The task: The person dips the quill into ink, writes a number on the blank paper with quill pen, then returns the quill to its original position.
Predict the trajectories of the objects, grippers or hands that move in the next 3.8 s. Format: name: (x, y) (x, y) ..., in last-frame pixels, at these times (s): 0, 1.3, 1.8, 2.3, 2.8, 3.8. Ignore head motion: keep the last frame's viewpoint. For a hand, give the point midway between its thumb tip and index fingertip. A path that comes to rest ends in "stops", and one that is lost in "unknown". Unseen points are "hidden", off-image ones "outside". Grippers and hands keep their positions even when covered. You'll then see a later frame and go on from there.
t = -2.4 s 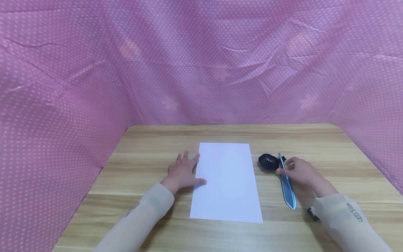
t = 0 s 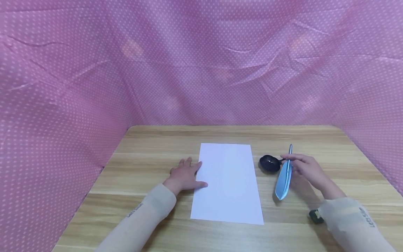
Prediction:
blue feather quill pen: (286, 174) (309, 155) (304, 154) (301, 155) (300, 156) (296, 146)
right hand: (283, 158) (283, 152) (282, 155) (280, 159) (280, 161) (274, 149)

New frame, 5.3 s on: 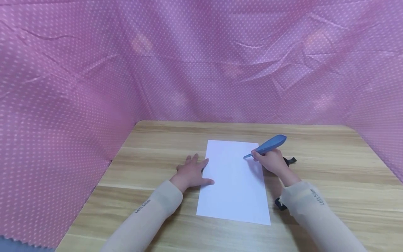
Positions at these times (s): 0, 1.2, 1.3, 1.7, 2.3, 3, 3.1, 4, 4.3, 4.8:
blue feather quill pen: (266, 147) (256, 153) (256, 154) (255, 157) (256, 162) (260, 166) (262, 166) (274, 167) (276, 166) (279, 163)
right hand: (250, 153) (240, 160) (240, 161) (238, 165) (239, 170) (244, 175) (245, 176) (256, 176) (259, 175) (261, 171)

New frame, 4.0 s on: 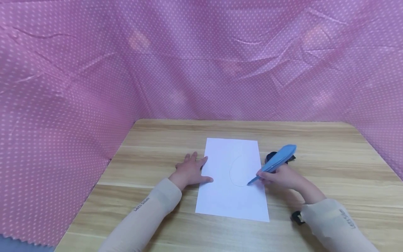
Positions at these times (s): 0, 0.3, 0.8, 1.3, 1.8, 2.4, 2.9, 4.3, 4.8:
blue feather quill pen: (273, 164) (275, 163) (278, 160) (277, 157) (274, 156) (267, 154) (262, 154) (256, 157) (255, 158)
right hand: (256, 173) (259, 172) (260, 168) (259, 166) (256, 163) (249, 161) (244, 161) (238, 166) (238, 167)

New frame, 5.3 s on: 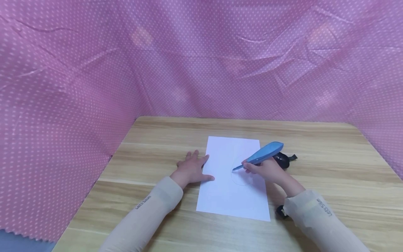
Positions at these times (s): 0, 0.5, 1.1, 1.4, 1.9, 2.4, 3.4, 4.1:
blue feather quill pen: (259, 156) (268, 149) (277, 148) (283, 148) (296, 149) (308, 150) (319, 153) (310, 172)
right hand: (241, 164) (246, 155) (254, 151) (260, 150) (272, 149) (283, 149) (294, 151) (294, 161)

